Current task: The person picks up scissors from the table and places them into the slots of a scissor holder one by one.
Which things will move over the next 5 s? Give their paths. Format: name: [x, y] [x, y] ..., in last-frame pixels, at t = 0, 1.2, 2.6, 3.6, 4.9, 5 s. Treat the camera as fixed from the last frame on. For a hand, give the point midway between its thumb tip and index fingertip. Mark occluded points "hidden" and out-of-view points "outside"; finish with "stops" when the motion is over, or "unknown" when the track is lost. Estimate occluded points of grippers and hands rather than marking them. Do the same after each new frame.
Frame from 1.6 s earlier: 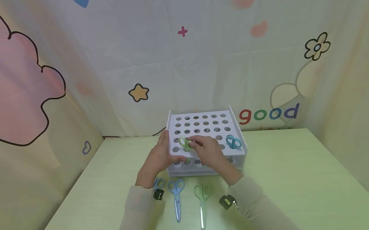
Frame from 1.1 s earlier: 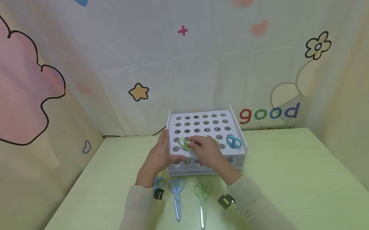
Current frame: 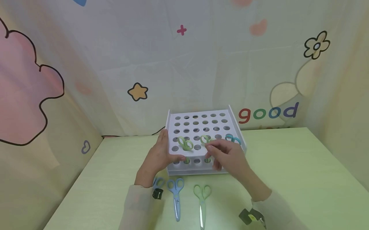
light green scissors: [202, 201] [202, 201] [209, 194] [221, 168] [245, 118] [245, 117]
right hand: [206, 147] [207, 182] [215, 180] [227, 153] [254, 109] [254, 109]

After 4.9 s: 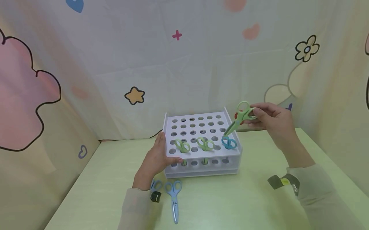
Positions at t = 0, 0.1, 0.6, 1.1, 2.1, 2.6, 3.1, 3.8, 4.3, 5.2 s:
light green scissors: [239, 119] [240, 118] [235, 122] [232, 125] [227, 130] [226, 132] stops
right hand: [248, 111] [248, 110] [239, 113] [236, 117] [230, 125] [229, 129] [234, 121] [194, 170] [185, 178] [184, 189]

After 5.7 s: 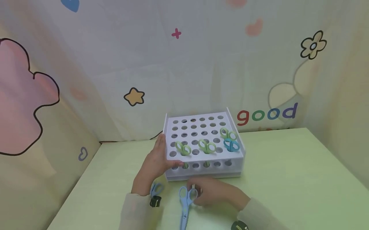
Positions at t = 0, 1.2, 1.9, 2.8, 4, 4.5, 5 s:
light blue scissors: [186, 204] [207, 187] [211, 169] [215, 139] [213, 120] [209, 128] [207, 130]
right hand: [194, 192] [208, 168] [216, 154] [224, 126] [221, 113] [216, 120] [213, 125]

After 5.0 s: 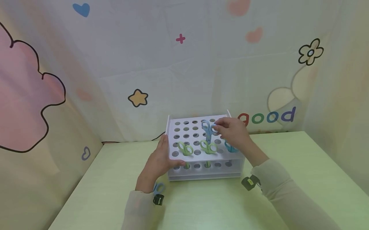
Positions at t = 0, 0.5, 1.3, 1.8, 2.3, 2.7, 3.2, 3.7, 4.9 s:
light blue scissors: [209, 131] [208, 136] stops
left hand: [178, 145] [178, 145] [177, 146] [178, 146] [178, 146] [178, 146] [178, 146] [176, 147] [158, 161]
right hand: [214, 126] [212, 130] [211, 135] [227, 124] [233, 138] [229, 145] stops

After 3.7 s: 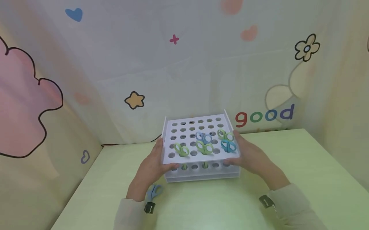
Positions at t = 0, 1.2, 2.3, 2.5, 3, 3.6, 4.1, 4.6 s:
light blue scissors: [153, 194] [153, 194] [153, 194] [148, 197] [149, 200] [159, 196] [160, 191] [158, 185]
left hand: [173, 148] [156, 163] [156, 178] [155, 180] [156, 186] [158, 187] [157, 187] [155, 180]

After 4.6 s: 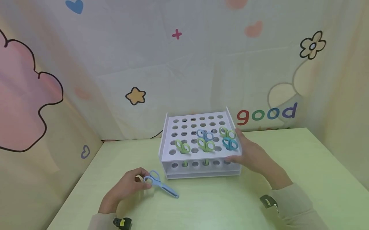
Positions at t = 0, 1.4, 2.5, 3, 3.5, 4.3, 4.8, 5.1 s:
light blue scissors: [159, 183] [153, 168] [153, 145] [157, 137] [163, 125] [179, 126] [181, 132] [181, 135]
left hand: [155, 177] [150, 157] [150, 137] [154, 128] [160, 118] [175, 119] [179, 127] [179, 130]

